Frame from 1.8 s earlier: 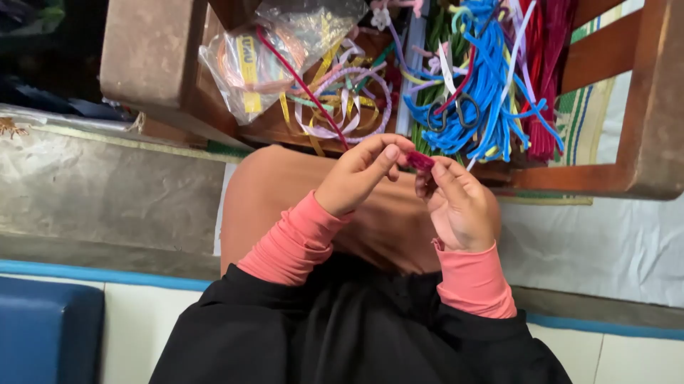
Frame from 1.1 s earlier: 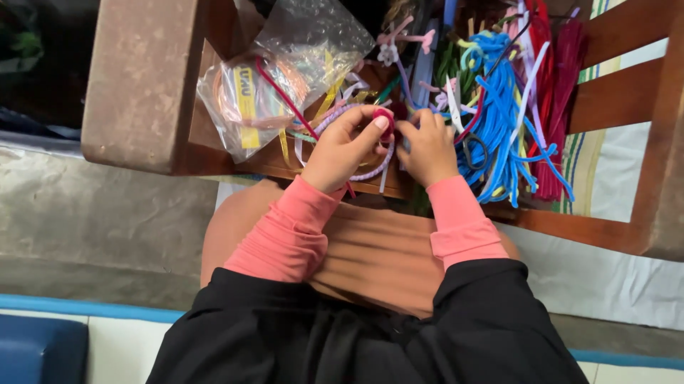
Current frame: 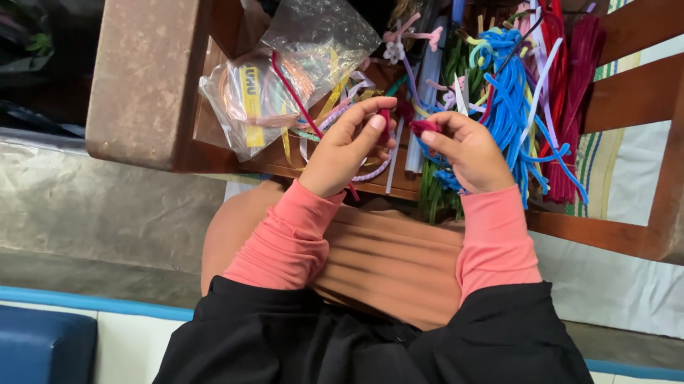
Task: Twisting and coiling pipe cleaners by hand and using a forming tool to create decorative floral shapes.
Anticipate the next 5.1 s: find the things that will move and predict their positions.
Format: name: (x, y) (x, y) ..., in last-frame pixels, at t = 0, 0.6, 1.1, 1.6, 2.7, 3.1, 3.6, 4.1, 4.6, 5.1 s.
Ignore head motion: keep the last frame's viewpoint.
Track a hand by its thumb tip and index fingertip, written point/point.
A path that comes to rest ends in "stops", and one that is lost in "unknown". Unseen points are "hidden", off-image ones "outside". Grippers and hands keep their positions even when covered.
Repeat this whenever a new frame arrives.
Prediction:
maroon pipe cleaner flower piece: (384, 124) (406, 139) (409, 138) (414, 138) (422, 132) (419, 149) (425, 159) (426, 163) (432, 164) (433, 175)
maroon pipe cleaner petal: (424, 128) (427, 143) (427, 136) (431, 134) hidden hidden hidden hidden hidden hidden
left hand: (376, 118)/(390, 100) (416, 152)/(414, 111) (421, 154)/(417, 109) (416, 150)/(417, 111) (413, 151)/(417, 120) (409, 160)/(413, 131) (424, 174)/(423, 156) (421, 171)/(421, 163) (423, 175)/(423, 162) (425, 182)/(427, 177)
right hand: (422, 137)/(424, 125) (420, 157)/(418, 139) (438, 145)/(426, 134) (442, 145)/(431, 134) (439, 131)/(433, 127) (457, 122)/(424, 128) (445, 143)/(430, 148) (447, 146)/(430, 166) (455, 139)/(428, 151) (451, 147)/(439, 172)

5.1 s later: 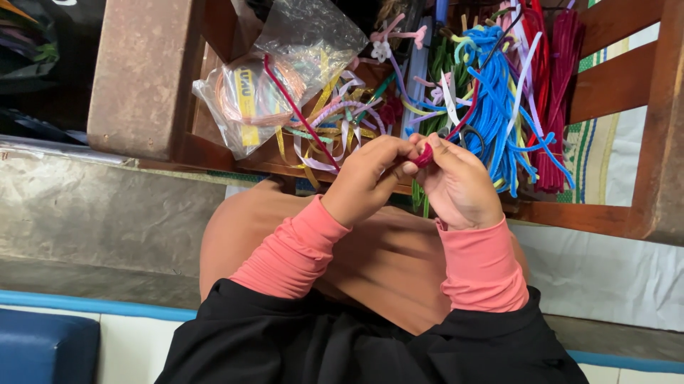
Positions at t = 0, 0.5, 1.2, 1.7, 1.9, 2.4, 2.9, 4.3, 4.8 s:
maroon pipe cleaner flower piece: (423, 157) (412, 143) (416, 147) (421, 170) (424, 175) (421, 178) (425, 179) (422, 143) (423, 151)
left hand: (415, 163)/(417, 158) (400, 151)/(404, 146) (403, 150)/(407, 145) (411, 166)/(413, 154) (414, 170)/(420, 158) (406, 168)/(411, 166) (406, 170)/(414, 173) (414, 142)/(415, 142) (416, 152)/(416, 156)
right hand: (440, 131)/(429, 155) (429, 135)/(410, 126) (420, 154)/(420, 148) (428, 167)/(419, 174) (432, 172)/(428, 183) (426, 176)/(424, 189) (431, 179)/(431, 191) (427, 147)/(427, 144) (430, 154)/(423, 152)

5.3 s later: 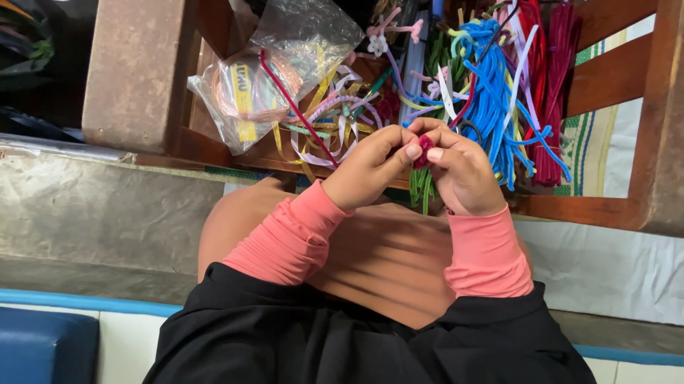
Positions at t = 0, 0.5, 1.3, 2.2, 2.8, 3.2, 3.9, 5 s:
maroon pipe cleaner flower piece: (423, 149) (422, 145) (416, 143) (413, 141) (425, 143) (419, 125) (385, 92) (412, 114)
left hand: (415, 151)/(415, 156) (413, 151)/(409, 149) (414, 149)/(411, 146) (414, 149)/(414, 139) (416, 149)/(416, 145) (416, 135)/(412, 121) (376, 98)/(379, 90) (392, 116)/(402, 93)
right hand: (428, 153)/(419, 155) (414, 153)/(418, 149) (426, 153)/(425, 153) (421, 150)/(420, 153) (443, 135)/(429, 137) (434, 110)/(422, 117) (395, 104)/(400, 98) (434, 113)/(440, 93)

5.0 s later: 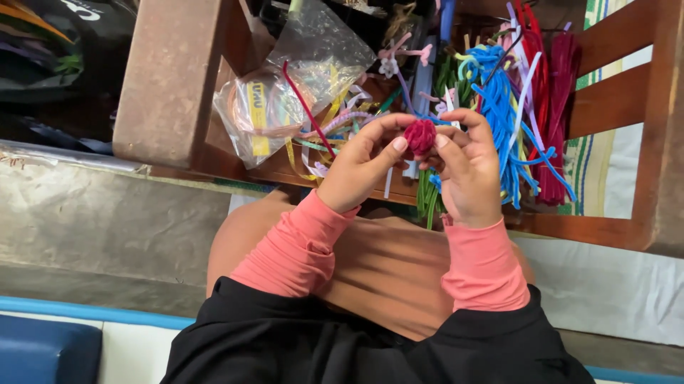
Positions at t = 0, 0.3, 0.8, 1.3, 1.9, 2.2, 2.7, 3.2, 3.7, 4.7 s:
maroon pipe cleaner flower piece: (420, 137) (429, 137) (435, 144) (437, 145) (436, 139) (437, 137) (438, 132) (491, 108) (481, 117) (459, 141)
left hand: (402, 138)/(411, 116) (416, 142)/(427, 118) (420, 144)/(427, 123) (429, 150)/(436, 127) (429, 150)/(425, 136) (422, 147)/(420, 139) (427, 139)/(427, 133) (400, 123)/(410, 111) (396, 125)/(393, 112) (450, 142)/(450, 129)
right hand: (441, 136)/(447, 117) (438, 149)/(447, 132) (448, 155)/(458, 135) (448, 155)/(457, 139) (437, 151)/(452, 126) (432, 149)/(451, 123) (433, 146)/(449, 120) (495, 120)/(501, 100) (485, 131)/(488, 107) (457, 161)/(466, 131)

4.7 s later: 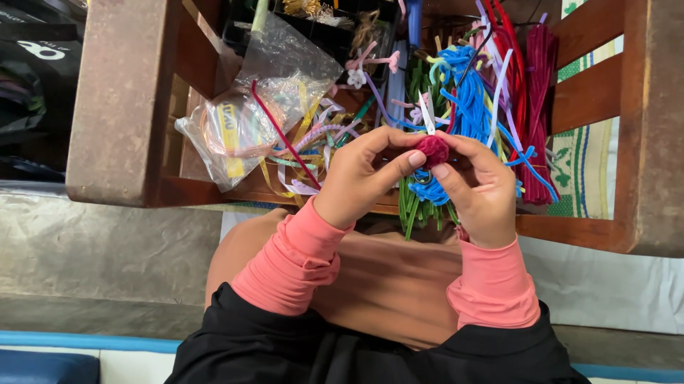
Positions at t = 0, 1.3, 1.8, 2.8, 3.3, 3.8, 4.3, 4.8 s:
maroon pipe cleaner flower piece: (432, 150) (436, 153) (405, 137) (417, 150) (393, 131) (365, 131) (384, 130) (427, 110)
left hand: (420, 153)/(421, 139) (422, 163)/(419, 140) (403, 145)/(402, 126) (399, 152)/(406, 148) (391, 139)/(391, 118) (349, 123)/(365, 105) (366, 123)/(374, 110) (362, 151)/(362, 142)
right hand: (433, 170)/(440, 138) (456, 163)/(442, 131) (385, 150)/(388, 138) (434, 140)/(422, 141) (409, 120)/(399, 129) (375, 145)/(384, 139) (388, 135)/(392, 122) (434, 102)/(432, 92)

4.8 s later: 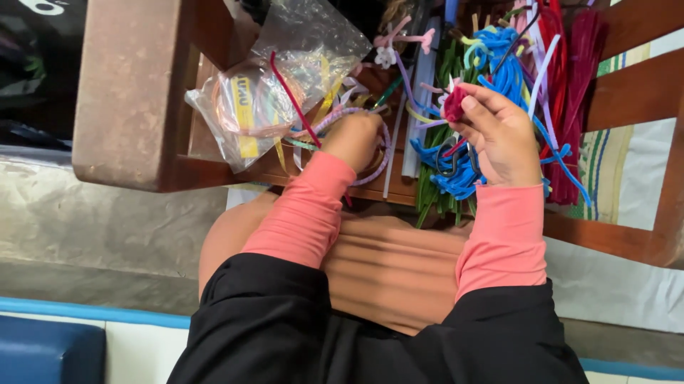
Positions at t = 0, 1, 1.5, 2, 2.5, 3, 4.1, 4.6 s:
maroon pipe cleaner flower piece: (455, 105) (434, 134) (428, 135) (440, 149) (447, 170) (453, 187) (444, 158) (434, 159)
left hand: (376, 138)/(377, 129) (413, 144)/(419, 116) (419, 145)/(419, 111) (424, 157)/(431, 131) (437, 184)/(440, 157) (438, 201)/(440, 177) (436, 172)/(437, 146) (423, 172)/(425, 138)
right hand: (465, 97)/(463, 85) (445, 140)/(446, 113) (448, 145)/(453, 118) (442, 163)/(468, 126) (452, 184)/(465, 158) (456, 203)/(470, 165) (452, 173)/(459, 137) (446, 170)/(449, 144)

